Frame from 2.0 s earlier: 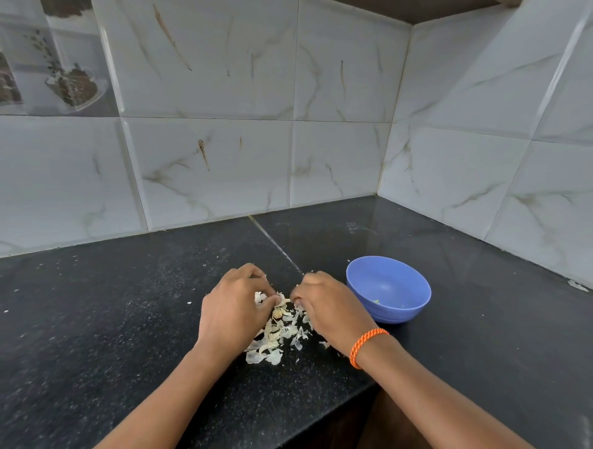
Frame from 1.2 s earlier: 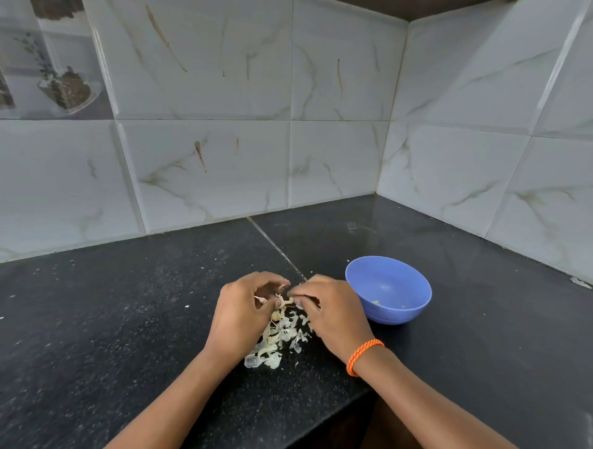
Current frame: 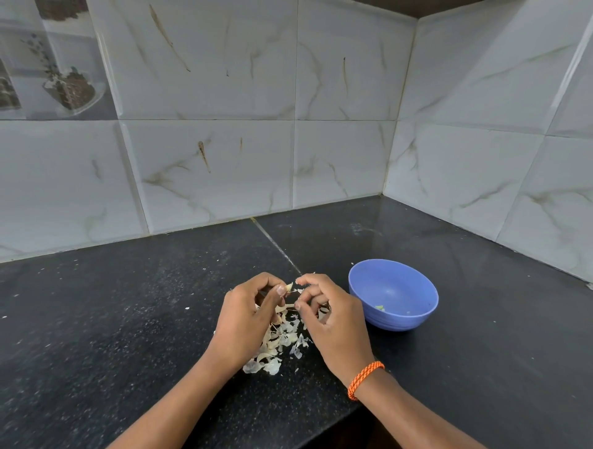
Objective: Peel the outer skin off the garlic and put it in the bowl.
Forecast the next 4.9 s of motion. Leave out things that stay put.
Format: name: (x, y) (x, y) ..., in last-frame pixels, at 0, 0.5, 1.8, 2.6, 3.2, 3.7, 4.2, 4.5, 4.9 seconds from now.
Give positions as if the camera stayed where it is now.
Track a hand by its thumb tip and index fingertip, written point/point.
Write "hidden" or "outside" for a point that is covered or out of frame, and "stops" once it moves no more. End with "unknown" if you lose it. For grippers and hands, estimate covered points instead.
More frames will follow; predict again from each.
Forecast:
small garlic clove: (288, 288) (296, 294) (290, 292) (294, 294) (294, 293) (293, 297) (299, 295) stops
left hand: (281, 284)/(287, 296) (289, 292)/(294, 302) (286, 296)/(288, 286) (291, 296)/(292, 293) (290, 295)/(290, 294) (292, 300)/(292, 303) (275, 285)/(289, 302) (284, 299)/(287, 292) (285, 292)/(287, 294)
right hand: (300, 302)/(298, 280) (303, 296)/(306, 274) (306, 290)/(305, 276) (299, 294)/(305, 269) (301, 292)/(309, 269) (295, 294)/(305, 270) (305, 291)/(312, 267) (306, 293)/(310, 273) (298, 302)/(302, 280)

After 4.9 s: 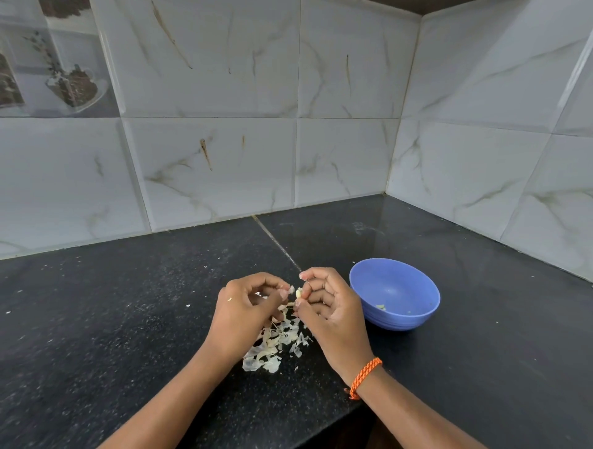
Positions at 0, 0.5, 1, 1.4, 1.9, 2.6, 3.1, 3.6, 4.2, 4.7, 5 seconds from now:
small garlic clove: (299, 293) (295, 294) (289, 295) (291, 300) (295, 297) (283, 288) (291, 292) (297, 289) hidden hidden hidden
left hand: (285, 291)/(287, 292) (290, 297)/(293, 297) (280, 298)/(285, 295) (284, 301)/(291, 299) (290, 300)/(299, 297) (278, 289)/(281, 283) (285, 290)/(285, 289) (294, 295)/(284, 292) (266, 281)/(272, 282) (257, 310)/(263, 310) (256, 319)/(256, 318)
right hand: (298, 301)/(302, 279) (299, 299)/(305, 273) (306, 302)/(298, 275) (312, 301)/(298, 271) (295, 295)/(301, 268) (296, 297)/(303, 269) (304, 301)/(301, 265) (311, 286)/(309, 252) (380, 254)/(374, 251) (290, 301)/(280, 309) (279, 305)/(272, 304)

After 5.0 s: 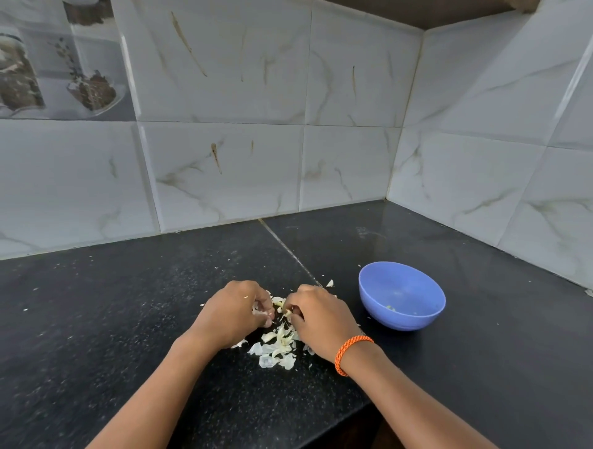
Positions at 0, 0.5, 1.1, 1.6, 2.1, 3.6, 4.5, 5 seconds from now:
small garlic clove: hidden hidden (291, 317) (297, 302) (302, 301) (304, 299) (304, 303) (307, 297)
left hand: (269, 318)/(270, 318) (288, 298)/(294, 304) (288, 317)/(290, 313) (291, 295)/(297, 297) (298, 299)/(298, 299) (296, 299)/(301, 298) (299, 299)/(301, 307) (309, 297)/(306, 299)
right hand: (291, 305)/(285, 305) (314, 307)/(306, 308) (294, 319)/(294, 312) (304, 299)/(302, 301) (311, 301)/(308, 293) (309, 302)/(307, 297) (311, 303)/(307, 299) (310, 299)/(314, 290)

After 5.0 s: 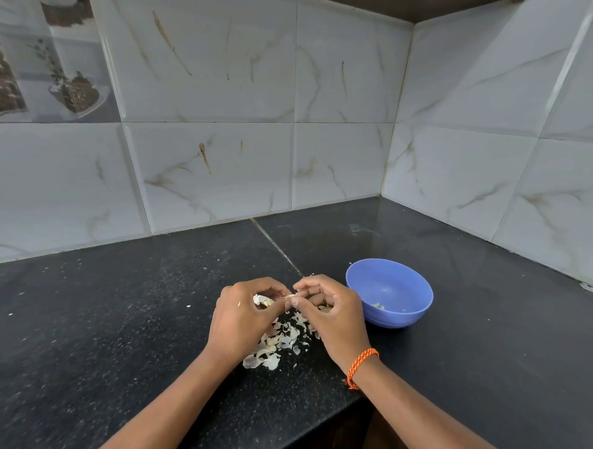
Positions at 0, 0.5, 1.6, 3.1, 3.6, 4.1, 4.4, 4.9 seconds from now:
left hand: (293, 296)/(290, 298) (291, 293)/(289, 298) (262, 294)/(270, 288) (290, 303)/(295, 305) (286, 289)/(291, 295) (290, 298)/(292, 296) (293, 297)/(295, 294) (294, 298)/(293, 300)
right hand: (295, 298)/(298, 288) (296, 294)/(292, 289) (298, 285)/(287, 290) (303, 289)/(296, 294) (297, 294)/(296, 283) (297, 295)/(300, 275) (298, 297)/(302, 268) (292, 302)/(307, 258)

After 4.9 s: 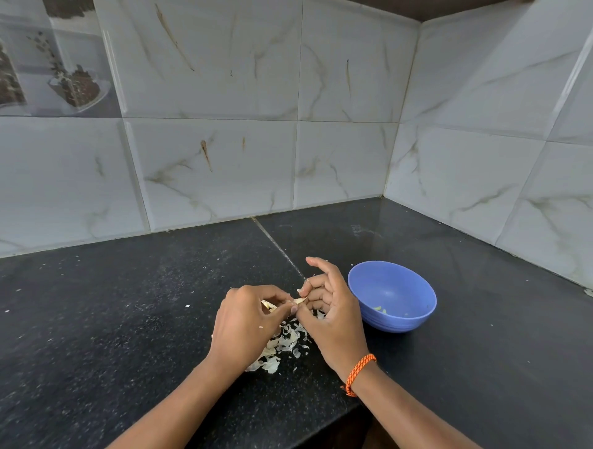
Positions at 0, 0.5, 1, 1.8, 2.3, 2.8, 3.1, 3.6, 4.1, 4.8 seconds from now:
left hand: (295, 300)/(294, 303) (289, 294)/(287, 300) (289, 297)/(286, 300) (292, 304)/(287, 308) (292, 303)/(286, 308) (291, 303)/(284, 310) stops
right hand: (294, 304)/(309, 260) (324, 291)/(315, 264) (306, 297)/(296, 276) (300, 298)/(296, 283) (298, 300)/(289, 294) (298, 301)/(287, 295) stops

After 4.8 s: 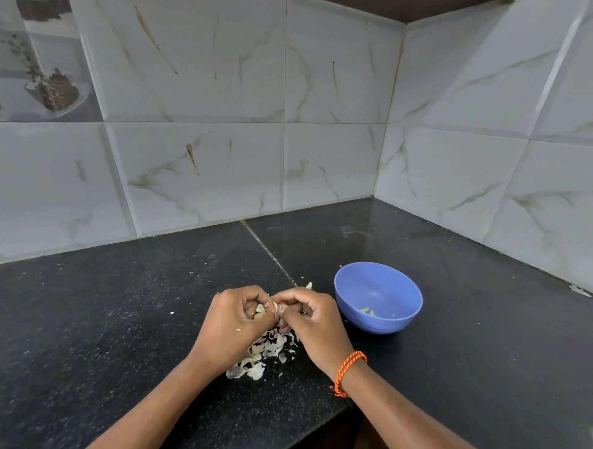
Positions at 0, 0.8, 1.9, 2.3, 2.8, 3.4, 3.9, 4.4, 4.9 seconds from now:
left hand: (277, 308)/(269, 318) (275, 308)/(270, 316) (265, 296)/(271, 294) (273, 304)/(274, 307) (276, 306)/(272, 308) (268, 307)/(262, 312) (273, 299)/(271, 305) (272, 294)/(269, 307) (277, 301)/(277, 303)
right hand: (283, 307)/(272, 303) (279, 305)/(275, 287) (281, 302)/(278, 291) (284, 306)/(279, 297) (280, 303)/(280, 300) (274, 308)/(277, 307) (286, 300)/(279, 299) stops

